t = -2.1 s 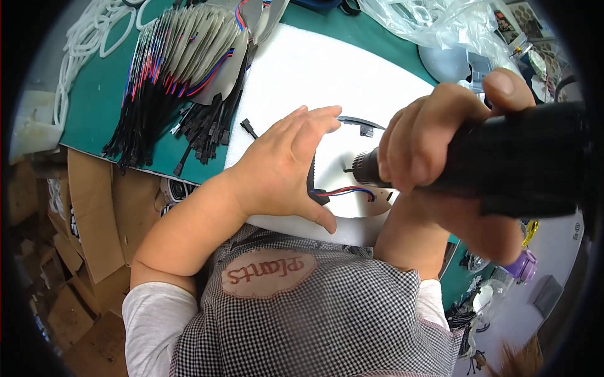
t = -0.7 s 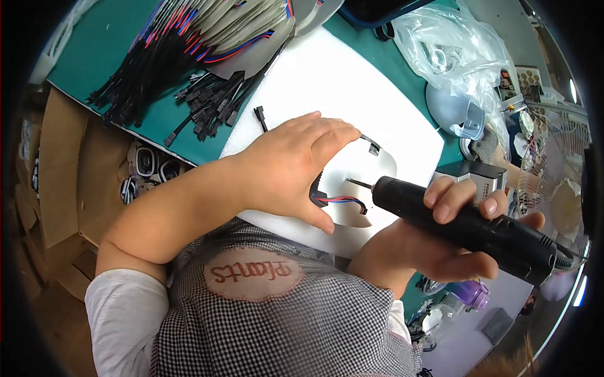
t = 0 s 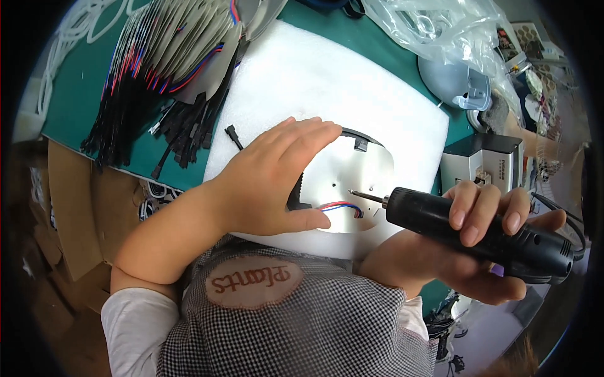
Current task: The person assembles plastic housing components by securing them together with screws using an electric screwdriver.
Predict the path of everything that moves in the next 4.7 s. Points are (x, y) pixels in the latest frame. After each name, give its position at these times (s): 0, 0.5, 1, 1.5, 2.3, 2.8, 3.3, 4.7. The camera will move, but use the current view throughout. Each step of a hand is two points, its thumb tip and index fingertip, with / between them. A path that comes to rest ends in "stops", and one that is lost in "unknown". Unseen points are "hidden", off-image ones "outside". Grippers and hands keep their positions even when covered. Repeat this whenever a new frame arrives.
black electric screwdriver: (475, 233) (480, 212) (478, 213) (480, 215) (480, 211) (479, 212) (479, 174) (465, 145)
left hand: (322, 226)/(336, 131) (307, 223)/(340, 136) (306, 224)/(339, 138) (311, 215)/(340, 129) (301, 221)/(342, 135) (300, 226)/(339, 137) (302, 218)/(329, 127) (342, 234)/(363, 138)
right hand: (504, 319)/(559, 213) (499, 293)/(547, 185) (488, 298)/(545, 189) (506, 301)/(552, 199) (503, 282)/(541, 193) (503, 284)/(541, 194) (536, 232)/(527, 168) (527, 172)/(495, 130)

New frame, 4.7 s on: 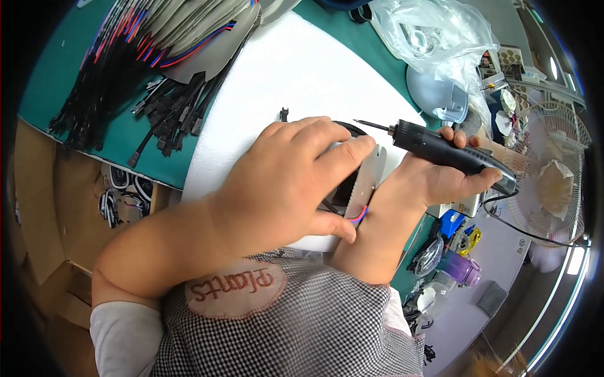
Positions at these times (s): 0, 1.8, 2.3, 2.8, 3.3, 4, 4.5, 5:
black electric screwdriver: (448, 154) (464, 214) (467, 247) (472, 241) (478, 239) (478, 254) (469, 206) (446, 168)
black housing with wired metal plate: (347, 174) (337, 174) (341, 172) (342, 171) (343, 176) (342, 209) (67, 200) (111, 210)
left hand: (337, 232)/(369, 141) (301, 205)/(339, 127) (310, 202)/(340, 125) (316, 199)/(343, 126) (318, 219)/(349, 124) (286, 250)/(353, 203) (84, 212)/(59, 216) (109, 205)/(124, 199)
right hand: (503, 182)/(477, 144) (485, 284)/(526, 208) (444, 320)/(534, 242) (434, 322)/(542, 232) (500, 299)/(537, 229) (499, 296)/(524, 246) (504, 243)/(518, 199) (495, 187)/(490, 152)

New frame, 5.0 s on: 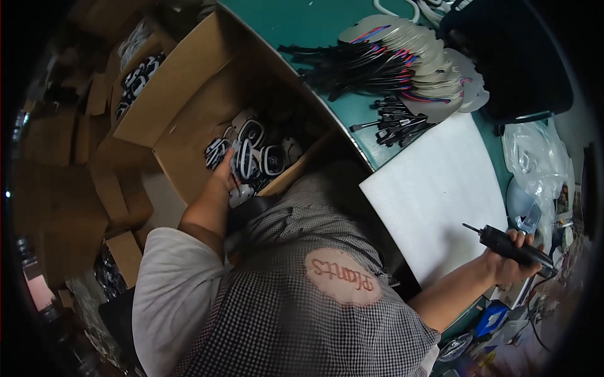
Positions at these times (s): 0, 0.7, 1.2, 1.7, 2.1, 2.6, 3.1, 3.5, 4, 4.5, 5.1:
black electric screwdriver: (512, 249) (484, 221) (483, 217) (482, 215) (485, 216) (514, 251) (515, 253) (515, 253) (517, 247) (518, 243) (508, 238)
black and silver square housing: outside outside outside outside (492, 88) (452, 201) (449, 218) (448, 204) (457, 207) stops
small clear lens: hidden hidden hidden hidden hidden hidden hidden hidden hidden (514, 144) (502, 161)
left hand: (228, 150)/(241, 157) outside outside outside (465, 37)/(465, 62) (462, 158)/(456, 167) (427, 213)/(448, 201) (430, 219)/(447, 208) (523, 153)/(523, 153) (509, 153)/(511, 145) (510, 170)/(507, 161)
right hand: (537, 268)/(540, 243) (514, 223)/(511, 206) (507, 215)/(504, 203) (506, 210)/(503, 200) (508, 212)/(505, 197) (527, 269)/(537, 225) (528, 275)/(541, 232) (527, 274)/(539, 233) (525, 265)/(533, 224) (525, 261)/(532, 221) (526, 252)/(531, 220)

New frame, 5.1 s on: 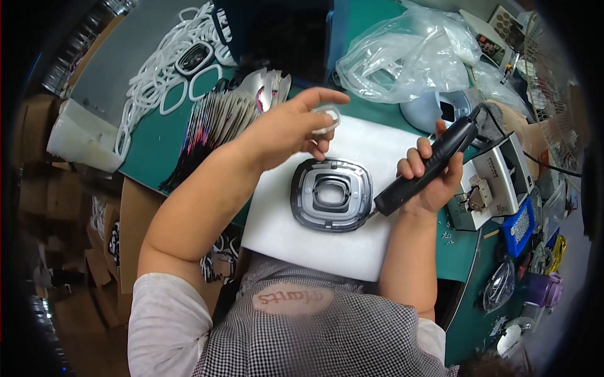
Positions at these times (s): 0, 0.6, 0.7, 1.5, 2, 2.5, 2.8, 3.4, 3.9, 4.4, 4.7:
small clear lens: (326, 120) (317, 181) (321, 185) (334, 193) (336, 193) (335, 194) (336, 194) (333, 196) (333, 198) (332, 193) (332, 193)
left hand: (336, 119)/(341, 110) (317, 177)/(320, 168) (319, 181)/(319, 175) (334, 188)/(326, 186) (329, 190)/(328, 183) (321, 223)/(331, 196) (321, 223)/(331, 198) (332, 238)/(342, 199) (331, 238)/(339, 203) (301, 215)/(306, 184) (218, 145)/(219, 128)
right hand: (464, 155)/(440, 120) (464, 151)/(440, 119) (463, 151)/(437, 118) (465, 149)/(440, 121) (464, 150)/(440, 123) (460, 150)/(437, 123) (459, 152)/(433, 118) (459, 159)/(431, 120) (462, 165)/(431, 122) (457, 160)/(428, 118) (454, 160)/(431, 126)

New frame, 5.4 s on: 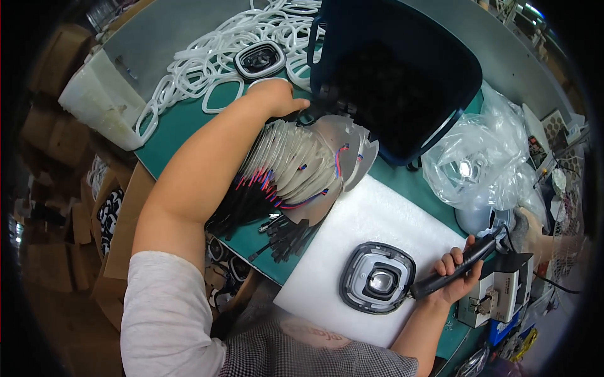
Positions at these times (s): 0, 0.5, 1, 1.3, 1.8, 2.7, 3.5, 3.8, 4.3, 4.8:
black electric screwdriver: (455, 269) (452, 269) (453, 261) (452, 264) (451, 265) (452, 271) (452, 272) (454, 273) (459, 276) (475, 293)
small black plastic ring: hidden (307, 107) (377, 279) (381, 280) stops
metal plate with red and blue wires: hidden hidden hidden hidden hidden hidden hidden hidden (243, 154) (246, 142)
left hand: (302, 108)/(291, 100) (293, 73)/(294, 118) (355, 290)/(362, 286) (370, 292)/(373, 287) (368, 287)/(372, 284) (368, 285)/(370, 283) (367, 280)/(371, 279) (367, 288)/(376, 279) (232, 158)/(220, 129) (254, 151)/(237, 134)
right hand: (480, 263)/(473, 234) (479, 260)/(472, 234) (482, 252)/(472, 233) (483, 255)/(472, 235) (484, 256)/(472, 235) (485, 264)/(473, 238) (486, 267)/(474, 239) (488, 267)/(478, 240) (490, 272)/(483, 240) (505, 299)/(505, 258)

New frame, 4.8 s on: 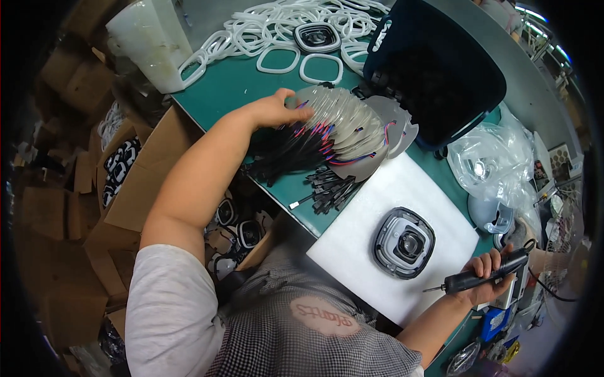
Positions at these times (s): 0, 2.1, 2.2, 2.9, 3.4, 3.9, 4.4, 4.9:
black electric screwdriver: (485, 270) (497, 307) (497, 306) (492, 279) (491, 269) (496, 262) (516, 317) (517, 315)
metal plate with red and blue wires: (302, 104) (398, 222) (398, 224) (409, 248) stops
left hand: (315, 110)/(290, 96) (376, 251)/(416, 199) (377, 249)/(417, 201) (393, 270)/(431, 231) (395, 270)/(429, 230) (394, 270)/(431, 232) (388, 265)/(425, 229) (385, 264)/(427, 228)
right hand: (510, 277)/(511, 242) (514, 338)/(534, 289) (514, 340)/(534, 290) (511, 320)/(531, 257) (506, 304)/(523, 245) (499, 271)/(515, 224) (536, 326)/(543, 306) (533, 310)/(538, 308)

